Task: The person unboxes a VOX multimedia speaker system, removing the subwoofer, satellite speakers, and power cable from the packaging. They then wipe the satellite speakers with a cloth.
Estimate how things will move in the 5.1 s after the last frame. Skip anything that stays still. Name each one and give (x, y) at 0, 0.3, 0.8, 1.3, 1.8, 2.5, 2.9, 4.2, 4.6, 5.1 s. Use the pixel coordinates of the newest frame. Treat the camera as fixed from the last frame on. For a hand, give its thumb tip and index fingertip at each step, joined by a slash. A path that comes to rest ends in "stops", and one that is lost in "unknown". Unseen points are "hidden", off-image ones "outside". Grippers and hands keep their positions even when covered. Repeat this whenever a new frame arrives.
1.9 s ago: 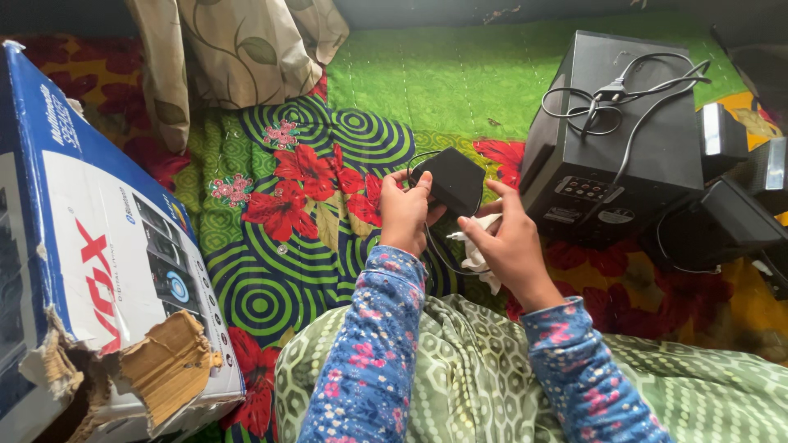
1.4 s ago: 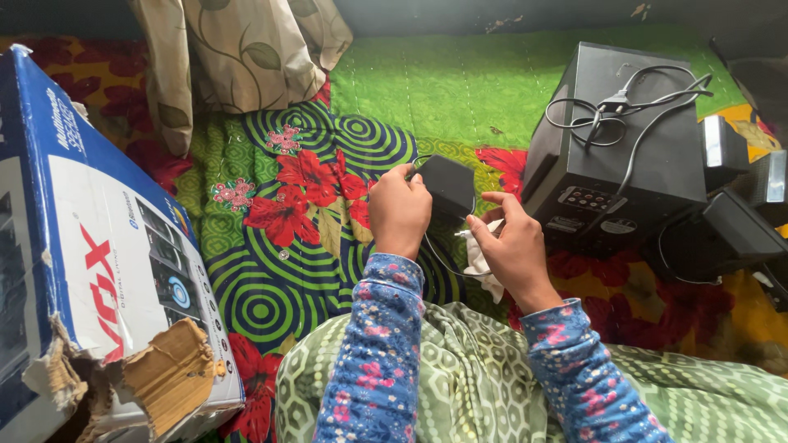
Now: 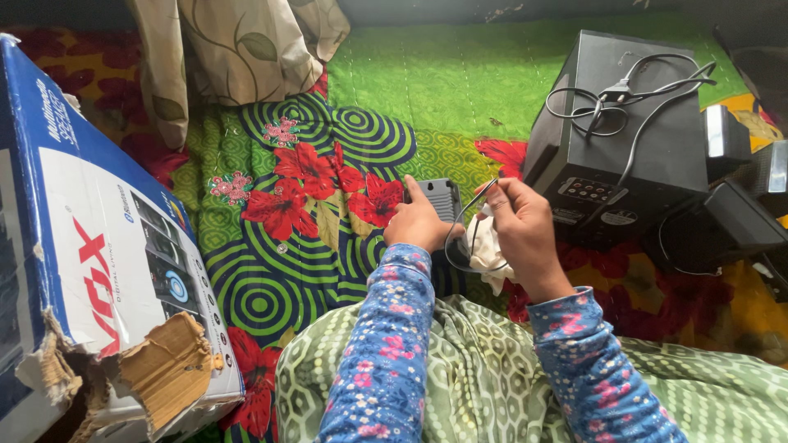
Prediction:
small black satellite speaker with attached wire: (437, 203) (442, 189) (425, 152) (432, 148) (418, 140) (404, 128) (395, 124) (474, 139) (435, 157) (443, 181)
white wiping cloth: (488, 250) (488, 250) (488, 250) (488, 250) (488, 250) (488, 250) (488, 250) (488, 250) (488, 250) (484, 216)
left hand: (463, 230)/(399, 175) (447, 174)/(384, 168) (391, 139)/(429, 141) (396, 136)/(436, 135) (397, 139)/(420, 137) (360, 139)/(407, 114) (342, 141)/(395, 110) (419, 140)/(430, 158) (417, 160)/(409, 165) (426, 179)/(414, 180)
right hand: (490, 184)/(480, 195) (531, 169)/(520, 171) (493, 196)/(505, 204) (468, 210)/(472, 206) (488, 191)/(489, 186) (546, 169)/(532, 163) (491, 202)/(491, 172) (495, 159)/(502, 143) (491, 226)/(496, 197) (513, 230)/(506, 208)

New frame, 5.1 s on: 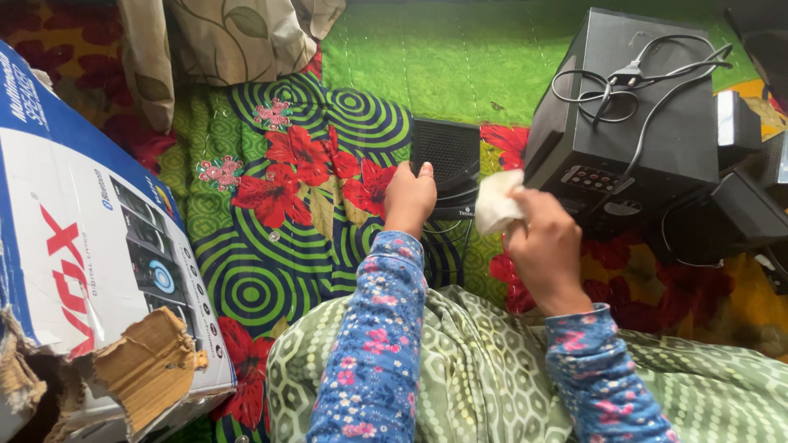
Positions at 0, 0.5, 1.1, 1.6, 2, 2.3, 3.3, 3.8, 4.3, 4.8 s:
small black satellite speaker with attached wire: (445, 166) (452, 205) (451, 208) (453, 206) (468, 195) (458, 202) (472, 198) (473, 198) stops
white wiping cloth: (497, 202) (469, 171) (463, 158) (461, 162) (455, 169) (465, 154) (463, 181) (474, 167) (477, 162) (472, 182)
left hand: (426, 164)/(415, 165) (433, 178)/(427, 176) (424, 157)/(430, 175) (426, 157)/(431, 171) (432, 157)/(434, 168) (439, 156)/(436, 168) (436, 148)/(435, 164) (442, 148)/(437, 164) stops
right hand: (519, 218)/(512, 194) (482, 187)/(481, 163) (476, 189)/(466, 163) (474, 196)/(460, 169) (457, 214)/(446, 191) (468, 184)/(462, 159) (464, 224)/(447, 194) (455, 204)/(446, 178) (479, 194)/(466, 167) (480, 221)/(463, 193)

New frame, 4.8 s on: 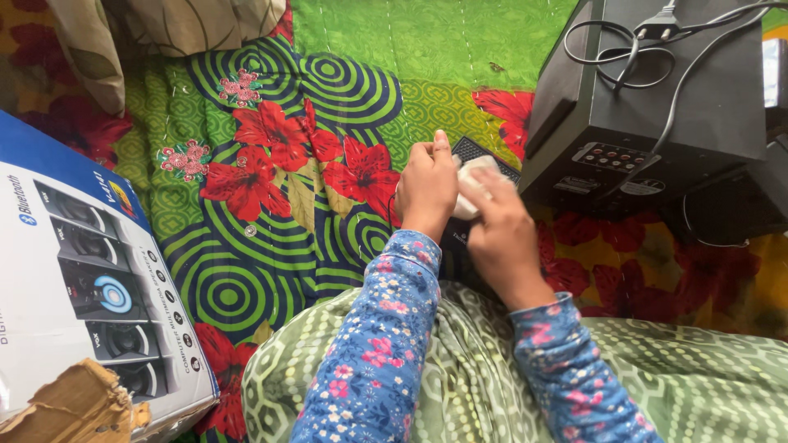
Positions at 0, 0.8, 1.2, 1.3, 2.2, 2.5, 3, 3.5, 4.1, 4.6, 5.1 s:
white wiping cloth: (474, 185) (481, 166) (480, 193) (470, 191) (478, 170) (477, 166) (482, 153) (483, 178) (478, 199) (474, 179) (469, 210)
right hand: (483, 215)/(462, 183) (490, 191)/(473, 161) (448, 220)/(440, 186) (465, 224)/(447, 192) (488, 201)/(469, 166) (439, 187)/(441, 149) (468, 185)/(460, 150) (492, 206)/(472, 174) (454, 229)/(440, 194) (484, 190)/(477, 174) (492, 229)/(472, 217)

